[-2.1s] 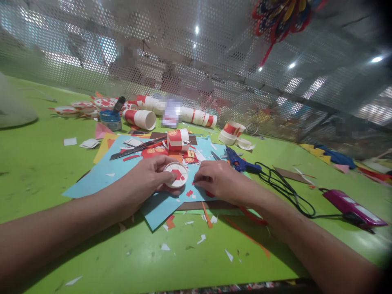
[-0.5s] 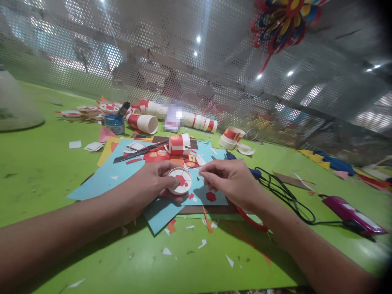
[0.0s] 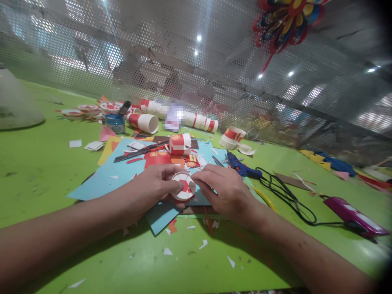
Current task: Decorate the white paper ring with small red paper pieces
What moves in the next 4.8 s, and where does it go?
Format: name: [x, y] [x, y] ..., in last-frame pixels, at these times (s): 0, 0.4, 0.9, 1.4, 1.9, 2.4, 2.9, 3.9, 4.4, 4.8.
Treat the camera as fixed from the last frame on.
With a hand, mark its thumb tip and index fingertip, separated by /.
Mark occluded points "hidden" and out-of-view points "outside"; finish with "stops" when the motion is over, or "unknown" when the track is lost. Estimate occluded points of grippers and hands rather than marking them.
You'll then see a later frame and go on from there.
white paper ring with red hexagon disc: [183, 186] [183, 187] [183, 188] [182, 187] [181, 192] [181, 193] [182, 194] stops
small red paper piece: [192, 178] [189, 182] [191, 184] [190, 189] [189, 190] [189, 191] [189, 191] [192, 186] stops
left hand: [189, 192]/[197, 181] [190, 191]/[197, 181] [194, 188]/[197, 181] [194, 187]/[192, 178] [194, 183]/[188, 182] [195, 188]/[189, 185] [195, 188]/[188, 186] [192, 195]/[191, 182] [195, 196]/[192, 184] [196, 197]/[191, 184]
right hand: [198, 181]/[192, 184] [195, 185]/[190, 188] [196, 185]/[195, 189] [194, 188]/[201, 194] [194, 190]/[199, 200] [195, 192]/[199, 201] [196, 192]/[200, 202] [198, 187]/[206, 197] stops

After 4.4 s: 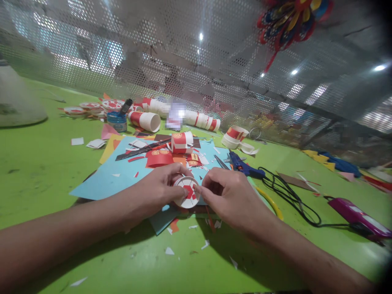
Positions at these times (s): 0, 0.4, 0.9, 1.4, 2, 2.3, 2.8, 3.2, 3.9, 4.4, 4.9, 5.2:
white paper ring with red hexagon disc: [187, 192] [187, 193] [187, 193] [187, 191] [187, 193] [188, 193] [187, 190] [188, 185] [191, 181] [195, 172] [194, 174] [193, 176]
small red paper piece: [194, 186] [194, 187] [194, 187] [195, 185] [194, 187] [195, 186] [194, 183] [194, 178] [198, 175] [203, 168] [202, 170] [201, 173]
left hand: [198, 196]/[194, 183] [198, 196]/[194, 183] [198, 196]/[194, 184] [196, 195]/[194, 182] [197, 198]/[193, 183] [196, 197]/[194, 183] [193, 191]/[192, 175] [189, 195]/[193, 172] [191, 188]/[196, 167] [177, 160]/[175, 156] [197, 170]/[195, 172] [201, 176]/[192, 184]
right hand: [199, 188]/[207, 198] [199, 187]/[207, 198] [200, 188]/[208, 198] [209, 181]/[214, 194] [200, 188]/[209, 199] [203, 184]/[213, 196] [210, 172]/[212, 182] [201, 180]/[199, 189] [200, 178]/[201, 187] [204, 172]/[207, 179] [203, 176]/[207, 182] [199, 176]/[196, 180]

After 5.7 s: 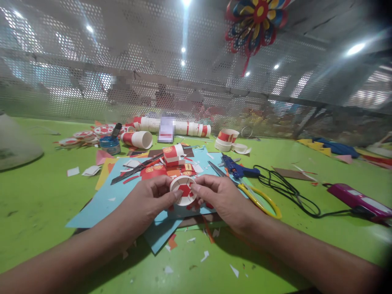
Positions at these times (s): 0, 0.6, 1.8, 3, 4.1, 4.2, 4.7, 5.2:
white paper ring with red hexagon disc: [183, 190] [183, 191] [181, 192] [177, 186] [173, 182] [173, 182] [177, 189] [180, 193]
small red paper piece: hidden hidden [189, 191] [185, 187] [179, 181] [179, 181] [184, 191] [186, 197]
left hand: [191, 192]/[183, 198] [192, 191]/[184, 198] [186, 188]/[183, 181] [190, 197]/[182, 173] [188, 188]/[180, 176] [189, 189]/[180, 176] [191, 199]/[183, 180] [189, 206]/[186, 184]
right hand: [189, 186]/[186, 192] [189, 186]/[185, 192] [190, 186]/[194, 199] [197, 180]/[203, 194] [202, 215]/[203, 224] [202, 216]/[203, 225] [206, 194]/[207, 198] [202, 192]/[205, 194]

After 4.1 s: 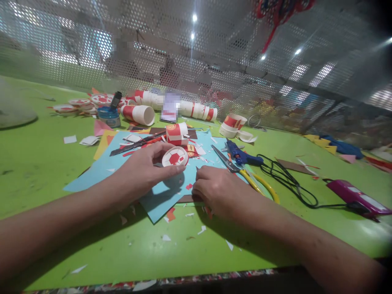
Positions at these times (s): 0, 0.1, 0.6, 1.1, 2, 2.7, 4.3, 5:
white paper ring with red hexagon disc: [175, 158] [175, 158] [179, 166] [182, 171] [179, 169] [178, 172] [176, 169] [177, 172]
blue hot glue gun: [240, 155] [240, 155] [240, 155] [240, 155] [240, 155] [244, 152] hidden [222, 165]
small red paper piece: [182, 158] [182, 158] [186, 169] [188, 175] [185, 173] [184, 175] [183, 172] [183, 176]
small red paper piece: hidden hidden [206, 172] [205, 169] [201, 180] stops
left hand: [191, 165]/[183, 154] [192, 166]/[183, 154] [193, 177]/[186, 159] [190, 184]/[188, 163] [188, 181]/[186, 159] [190, 180]/[184, 161] [185, 178]/[184, 157] [180, 181]/[183, 162]
right hand: [202, 194]/[202, 202] [201, 195]/[201, 203] [209, 174]/[209, 178] [206, 171]/[208, 174] [203, 179]/[202, 187] [234, 147]/[233, 152] unknown

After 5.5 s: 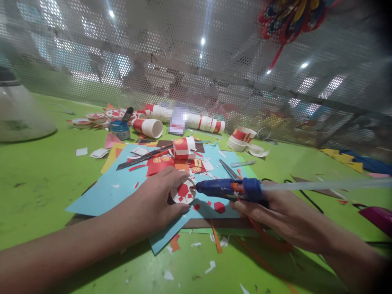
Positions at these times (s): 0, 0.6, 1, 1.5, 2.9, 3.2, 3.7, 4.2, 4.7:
blue hot glue gun: [232, 189] [231, 189] [231, 190] [232, 190] [272, 153] [257, 166] [255, 171] stops
left hand: [185, 203]/[190, 178] [186, 202]/[189, 189] [186, 202]/[189, 186] [186, 203]/[187, 192] [192, 205]/[188, 182] [194, 204]/[190, 185] [196, 204]/[189, 188] [196, 198]/[186, 193] [193, 199]/[184, 197]
right hand: [233, 203]/[242, 217] [231, 204]/[247, 222] [233, 204]/[249, 222] [233, 202]/[247, 218] [259, 162]/[261, 159] [255, 174]/[252, 170] [262, 170]/[251, 161] [212, 203]/[213, 209] [217, 199]/[219, 211]

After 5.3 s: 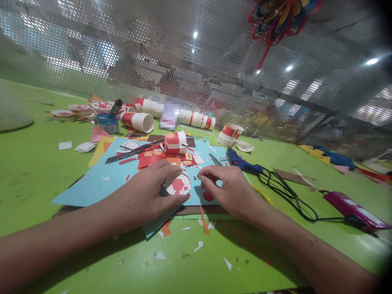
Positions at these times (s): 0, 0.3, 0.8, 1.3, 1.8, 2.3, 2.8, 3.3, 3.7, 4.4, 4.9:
white paper ring with red hexagon disc: [178, 185] [180, 183] [179, 185] [181, 188] [181, 190] [182, 191] stops
small red paper piece: [186, 188] [187, 186] [187, 189] [188, 193] [189, 194] stops
small red paper piece: [199, 176] [198, 178] [199, 178] [197, 184] [198, 184] [194, 184] [191, 185] [190, 188] [188, 190] stops
left hand: [187, 193]/[182, 186] [187, 193]/[185, 177] [187, 195]/[186, 180] [184, 200]/[187, 183] [185, 200]/[187, 184] [185, 201]/[187, 186] [187, 201]/[185, 188] [189, 203]/[187, 190] [187, 204]/[185, 191] [188, 206]/[182, 193] [188, 206]/[185, 191]
right hand: [204, 179]/[199, 186] [199, 177]/[200, 186] [197, 177]/[201, 180] [194, 188]/[198, 183] [197, 187]/[199, 188] [194, 185]/[197, 190] [195, 186]/[195, 193] [191, 188]/[194, 193] [190, 190]/[191, 194] [193, 186]/[194, 192] [190, 189]/[191, 194]

